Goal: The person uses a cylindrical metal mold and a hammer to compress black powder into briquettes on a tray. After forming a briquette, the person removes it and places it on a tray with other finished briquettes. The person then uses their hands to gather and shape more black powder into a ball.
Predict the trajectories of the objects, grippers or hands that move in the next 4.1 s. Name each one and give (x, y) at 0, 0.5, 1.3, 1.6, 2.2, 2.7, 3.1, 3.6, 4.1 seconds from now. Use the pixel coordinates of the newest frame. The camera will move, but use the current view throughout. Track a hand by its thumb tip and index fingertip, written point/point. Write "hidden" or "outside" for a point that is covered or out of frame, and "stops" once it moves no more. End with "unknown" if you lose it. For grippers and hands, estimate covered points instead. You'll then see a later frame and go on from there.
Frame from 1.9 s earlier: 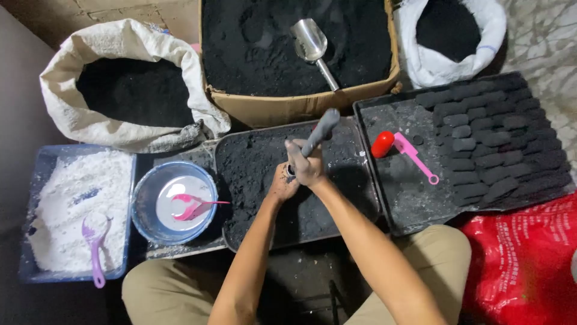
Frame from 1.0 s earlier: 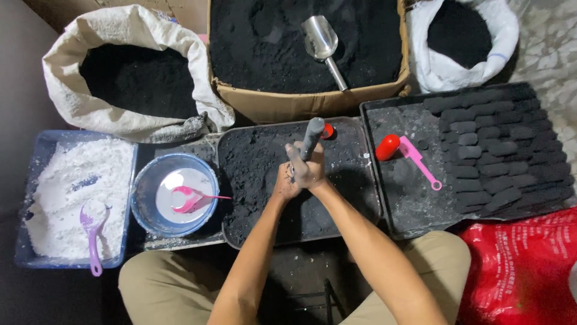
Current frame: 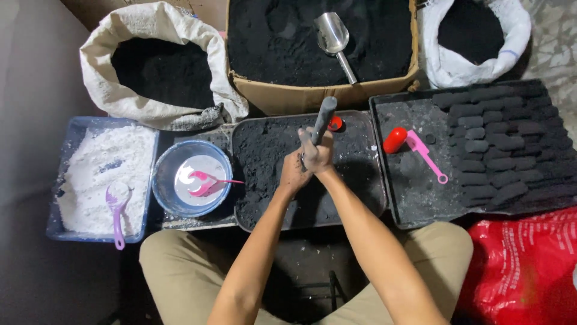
gray tamping rod: (320, 127) (323, 130) (323, 134) (330, 121) (319, 128) (338, 142) (328, 127) (328, 127) (310, 118)
left hand: (310, 165)/(304, 171) (313, 160)/(312, 164) (312, 159)/(310, 160) (314, 160)/(312, 160) (310, 161)/(308, 160) (314, 161)/(314, 161) (315, 159)/(310, 163) stops
right hand: (302, 132)/(309, 152) (304, 132)/(310, 152) (300, 132)/(307, 155) (303, 124)/(309, 149) (296, 130)/(302, 153) (312, 129)/(313, 155) (301, 126)/(308, 150) (302, 125)/(306, 148) (291, 127)/(304, 149)

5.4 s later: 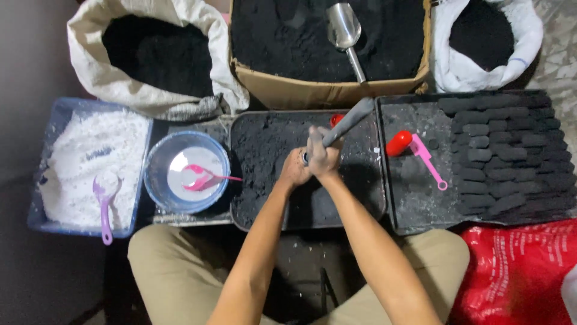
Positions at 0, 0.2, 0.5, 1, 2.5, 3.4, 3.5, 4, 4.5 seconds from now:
gray tamping rod: (337, 131) (327, 142) (327, 141) (345, 135) (313, 121) (325, 124) (318, 127) (315, 113) (325, 124)
right hand: (309, 127)/(309, 154) (303, 136)/(306, 160) (306, 137)/(308, 160) (318, 128)/(317, 154) (294, 131)/(305, 152) (303, 130)/(309, 150) (300, 131)/(309, 151) (295, 121)/(301, 142) (299, 129)/(305, 151)

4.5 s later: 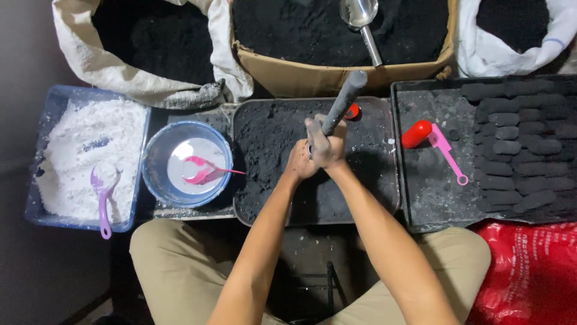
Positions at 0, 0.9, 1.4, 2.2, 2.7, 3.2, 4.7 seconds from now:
gray tamping rod: (335, 113) (348, 124) (361, 117) (336, 130) (346, 129) (339, 102) (350, 110)
left hand: (319, 153)/(319, 156) (320, 153)/(316, 157) (325, 154)/(322, 153) (327, 140)/(325, 156) (323, 149)/(318, 155) (325, 153)/(320, 155) (326, 153)/(322, 154)
right hand: (306, 119)/(313, 144) (320, 127)/(319, 153) (328, 113)/(327, 143) (317, 122)/(316, 134) (318, 119)/(315, 145) (310, 117)/(320, 141) (317, 113)/(322, 141)

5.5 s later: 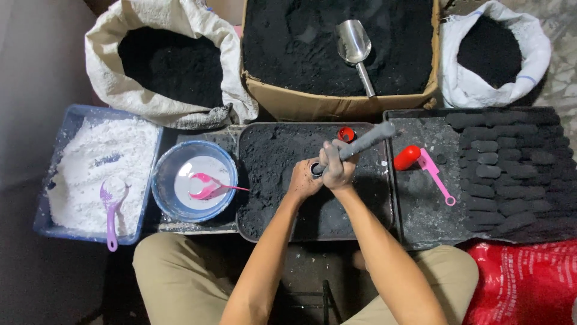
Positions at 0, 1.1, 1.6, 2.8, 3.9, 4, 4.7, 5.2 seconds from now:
gray tamping rod: (353, 148) (352, 148) (337, 153) (343, 143) (362, 151) (359, 155) (347, 164) (339, 161)
right hand: (325, 142)/(327, 165) (324, 138)/(331, 163) (312, 146)/(316, 168) (318, 141)/(323, 166) (330, 145)/(339, 164) (327, 146)/(336, 167) (317, 153)/(323, 176) (314, 152)/(318, 175)

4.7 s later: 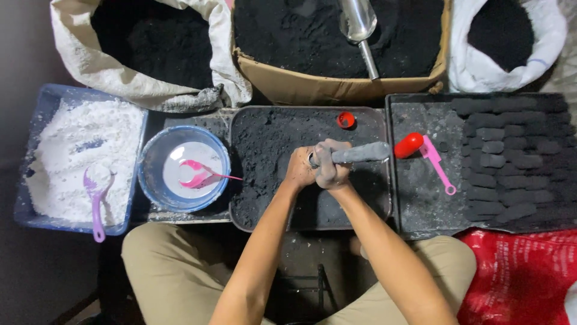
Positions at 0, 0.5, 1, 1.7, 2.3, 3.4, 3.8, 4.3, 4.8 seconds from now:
gray tamping rod: (347, 155) (338, 152) (325, 152) (339, 150) (356, 152) (353, 146) (353, 142) (336, 139) (350, 139)
right hand: (315, 143)/(321, 168) (312, 142)/(315, 167) (302, 145)/(316, 167) (312, 139)/(318, 161) (326, 137)/(328, 163) (321, 127)/(322, 152) (321, 132)/(328, 158) (310, 137)/(324, 161) (320, 133)/(325, 158)

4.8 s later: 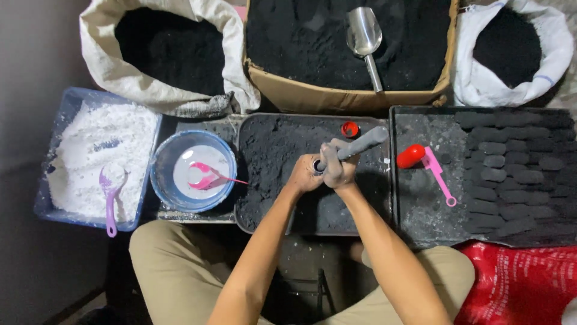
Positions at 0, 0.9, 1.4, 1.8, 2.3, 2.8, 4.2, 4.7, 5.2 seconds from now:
gray tamping rod: (351, 149) (355, 140) (344, 160) (342, 159) (350, 154) (340, 161) (339, 156) stops
right hand: (322, 142)/(327, 165) (323, 137)/(331, 158) (316, 151)/(319, 173) (314, 148)/(317, 173) (317, 141)/(325, 169) (347, 120)/(341, 157) (348, 111)/(340, 156) (345, 128)/(341, 161) (352, 120)/(335, 149)

